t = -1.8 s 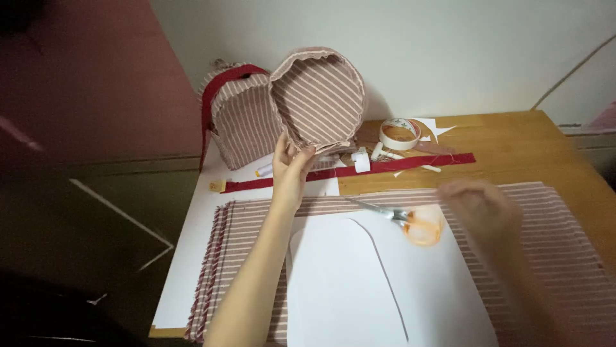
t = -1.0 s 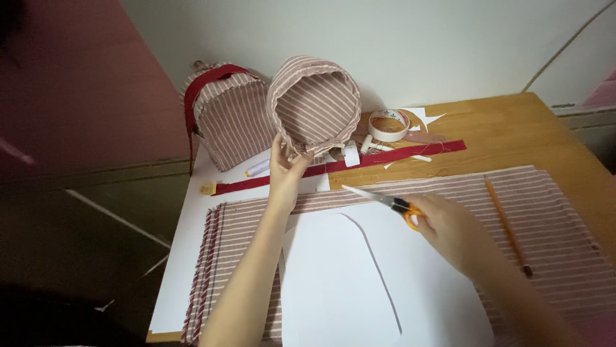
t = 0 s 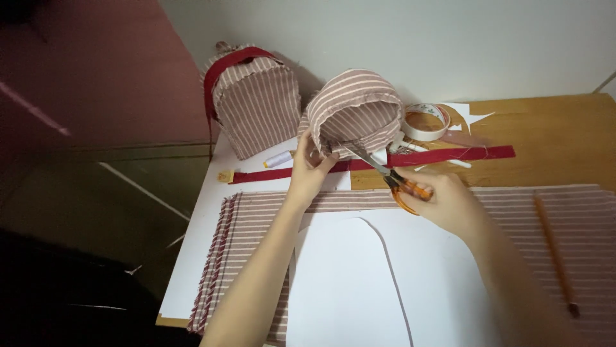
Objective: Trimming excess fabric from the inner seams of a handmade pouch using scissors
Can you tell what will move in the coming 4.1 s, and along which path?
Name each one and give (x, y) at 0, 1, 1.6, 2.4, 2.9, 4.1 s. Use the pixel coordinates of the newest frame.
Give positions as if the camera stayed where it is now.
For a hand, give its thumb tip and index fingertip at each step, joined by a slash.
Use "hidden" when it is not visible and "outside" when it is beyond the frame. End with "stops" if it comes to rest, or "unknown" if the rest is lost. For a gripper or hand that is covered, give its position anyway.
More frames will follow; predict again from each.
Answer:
round striped fabric pouch: (354, 113) (369, 116) (397, 128) (437, 143) (430, 138) (384, 117)
orange-handled scissors: (387, 173) (396, 179) (402, 179) (391, 185) (404, 176) (474, 139)
left hand: (338, 155)/(317, 121) (341, 161)/(326, 126) (362, 172)/(348, 136) (386, 193)/(383, 147) (380, 184)/(372, 146) (357, 173)/(349, 143)
right hand: (401, 206)/(396, 178) (409, 199)/(403, 174) (405, 192)/(403, 167) (413, 190)/(399, 169) (413, 191)/(405, 164) (419, 169)/(447, 137)

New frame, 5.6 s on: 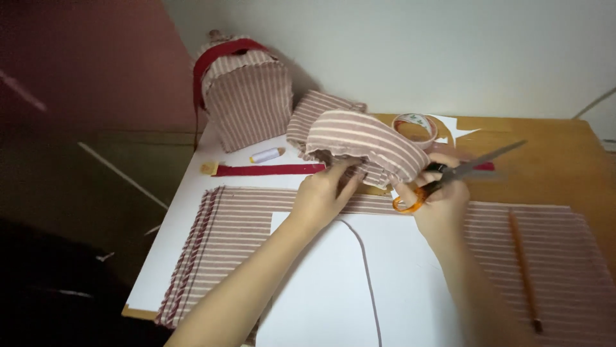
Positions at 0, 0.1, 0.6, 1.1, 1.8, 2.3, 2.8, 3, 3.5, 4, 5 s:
round striped fabric pouch: (366, 147) (360, 154) (358, 153) (416, 110) (379, 123) (364, 131) (359, 139) (361, 141) (355, 145) (317, 112) (375, 158)
orange-handled scissors: (448, 175) (442, 178) (438, 177) (475, 169) (449, 169) (428, 168) (443, 170) (441, 167) (418, 162) (365, 196) (376, 193)
left hand: (359, 180)/(357, 164) (356, 178)/(347, 173) (351, 177)/(344, 174) (327, 151)/(326, 150) (337, 150)/(331, 134) (320, 146)/(324, 135) (338, 166)/(336, 154) (341, 166)/(336, 151) (335, 158)/(327, 139) (298, 140)/(289, 127) (349, 180)/(341, 157)
right hand: (403, 176)/(411, 164) (393, 189)/(415, 169) (382, 187)/(408, 178) (421, 155)/(463, 148) (397, 173)/(427, 158) (390, 163)/(405, 159) (394, 182)/(423, 156) (392, 179)/(418, 155) (386, 179)/(402, 153) (361, 224)/(361, 187) (379, 200)/(386, 182)

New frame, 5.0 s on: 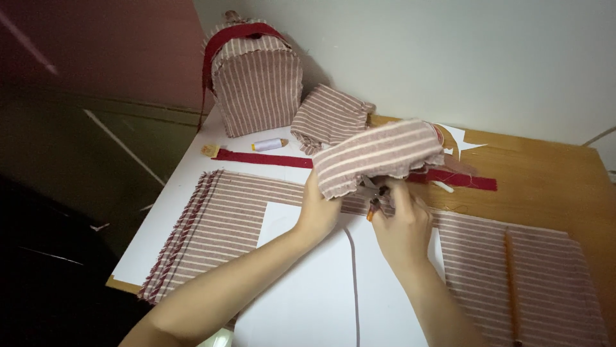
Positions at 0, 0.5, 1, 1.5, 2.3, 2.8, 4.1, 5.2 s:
round striped fabric pouch: (378, 160) (386, 159) (337, 119) (314, 107) (352, 134) (291, 90) (388, 162) (374, 144)
orange-handled scissors: (374, 195) (386, 194) (402, 197) (386, 190) (340, 206) (354, 211) (351, 217) (351, 217)
left hand: (349, 179)/(344, 154) (355, 186)/(351, 157) (326, 144)/(319, 135) (318, 138)/(305, 130) (332, 143)/(329, 128) (289, 135)/(275, 126) (354, 174)/(347, 167) (341, 167)/(336, 142)
right hand: (377, 202)/(386, 185) (385, 193)/(397, 184) (362, 189)/(387, 186) (349, 209)/(365, 183) (356, 214)/(342, 173) (361, 232)/(361, 194) (380, 190)/(384, 198) (374, 199)/(369, 192)

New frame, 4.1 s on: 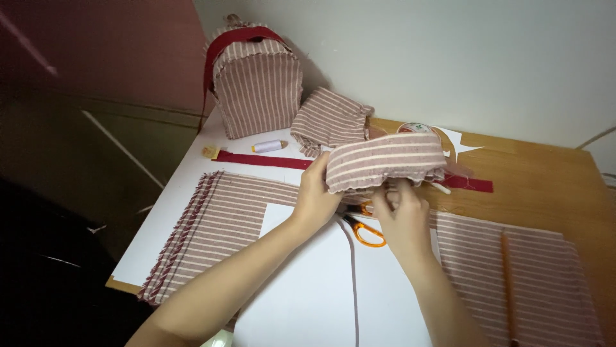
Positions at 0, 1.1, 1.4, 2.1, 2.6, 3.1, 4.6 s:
round striped fabric pouch: (386, 164) (373, 146) (320, 110) (296, 99) (292, 100) (300, 102) (336, 130)
orange-handled scissors: (351, 219) (351, 219) (351, 219) (349, 207) (350, 215) (360, 194) (354, 190)
left hand: (353, 176)/(346, 168) (340, 168)/(336, 144) (305, 139)/(298, 129) (290, 131)/(280, 121) (292, 130)/(283, 123) (291, 129)/(284, 121) (313, 149)/(306, 123)
right hand: (378, 192)/(383, 199) (373, 200)/(368, 193) (372, 204)/(366, 198) (376, 222)/(364, 196) (376, 229)/(365, 203) (374, 215)/(370, 182) (366, 206)/(365, 184)

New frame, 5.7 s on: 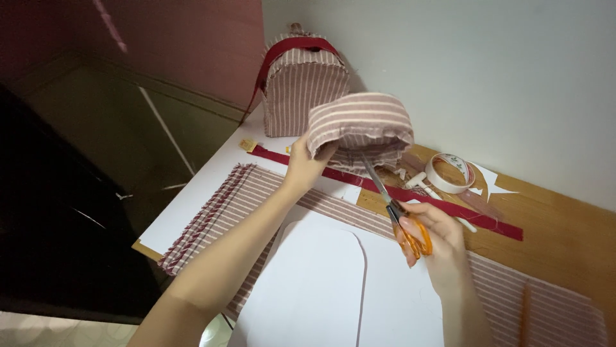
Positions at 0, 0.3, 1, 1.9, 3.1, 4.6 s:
orange-handled scissors: (392, 205) (385, 206) (382, 206) (386, 204) (376, 200) (374, 198)
right hand: (405, 223)/(398, 213) (393, 222)/(388, 210) (384, 224)/(383, 206) (396, 230)/(392, 200) (381, 223)/(383, 207) (379, 224)/(383, 204)

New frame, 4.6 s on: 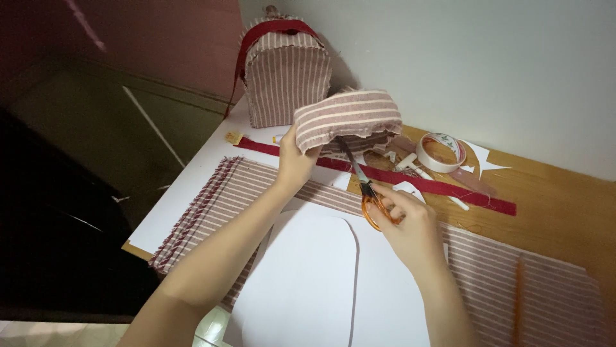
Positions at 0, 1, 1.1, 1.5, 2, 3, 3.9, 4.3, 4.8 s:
round striped fabric pouch: (347, 122) (346, 118) (349, 123) (351, 132) (347, 125) (339, 113) (330, 105) (328, 104) (319, 100)
left hand: (324, 140)/(322, 121) (320, 136)/(317, 121) (324, 142)/(320, 126) (328, 142)/(323, 129) (322, 142)/(319, 122) (322, 134)/(317, 124) (326, 135)/(316, 129) (320, 137)/(310, 133) (317, 129)/(303, 118)
right hand: (370, 210)/(373, 189) (374, 213)/(371, 185) (372, 214)/(368, 186) (371, 212)/(368, 187) (376, 207)/(375, 182) (376, 195)/(372, 181) (385, 185)/(377, 198) (385, 186)/(375, 198) (381, 188)/(374, 202)

